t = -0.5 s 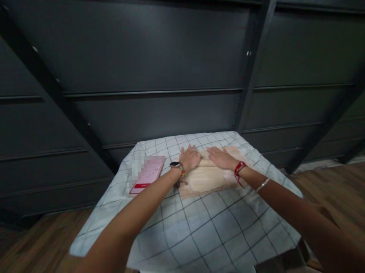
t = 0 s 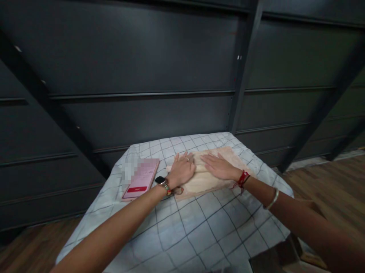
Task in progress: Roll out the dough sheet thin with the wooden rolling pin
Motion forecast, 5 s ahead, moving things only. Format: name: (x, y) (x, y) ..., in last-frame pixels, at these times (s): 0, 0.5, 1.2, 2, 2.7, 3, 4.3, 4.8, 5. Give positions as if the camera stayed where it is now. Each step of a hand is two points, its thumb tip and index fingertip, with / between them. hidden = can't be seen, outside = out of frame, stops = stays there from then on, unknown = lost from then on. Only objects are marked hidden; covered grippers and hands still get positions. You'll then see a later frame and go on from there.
wooden rolling pin: (201, 168) (203, 161) (202, 164) (196, 170) (198, 166) (197, 166) (198, 171) stops
left hand: (194, 158)/(195, 155) (194, 157)/(195, 155) (195, 160)/(194, 154) (190, 173)/(191, 162) (191, 166)/(191, 159) (191, 167)/(190, 159) (190, 179)/(191, 166) (190, 178)/(191, 166) (191, 174)/(191, 164)
right hand: (204, 159)/(200, 152) (205, 156)/(203, 148) (205, 159)/(202, 152) (205, 177)/(199, 169) (202, 166)/(201, 168) (202, 162)/(204, 167) (202, 162)/(204, 166) (203, 160)/(203, 162) (204, 152)/(205, 156)

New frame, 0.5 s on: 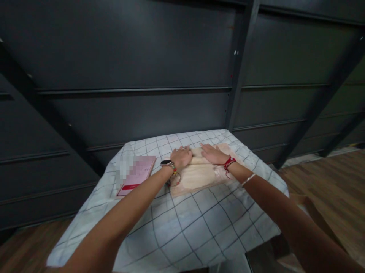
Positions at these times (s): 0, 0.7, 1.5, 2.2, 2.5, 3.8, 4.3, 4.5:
wooden rolling pin: (200, 160) (199, 164) (192, 169) (194, 166) (194, 166) (195, 171) stops
left hand: (191, 157)/(191, 154) (191, 159)/(190, 154) (186, 173)/(187, 162) (188, 166)/(187, 158) (188, 166)/(187, 159) (186, 179)/(187, 166) (186, 178)/(187, 166) (187, 173)/(187, 163)
right hand: (202, 155)/(200, 148) (202, 158)/(199, 151) (201, 176)/(195, 169) (198, 165)/(197, 167) (198, 162)/(200, 167) (198, 162)/(201, 165) (200, 160)/(199, 162) (201, 151)/(201, 155)

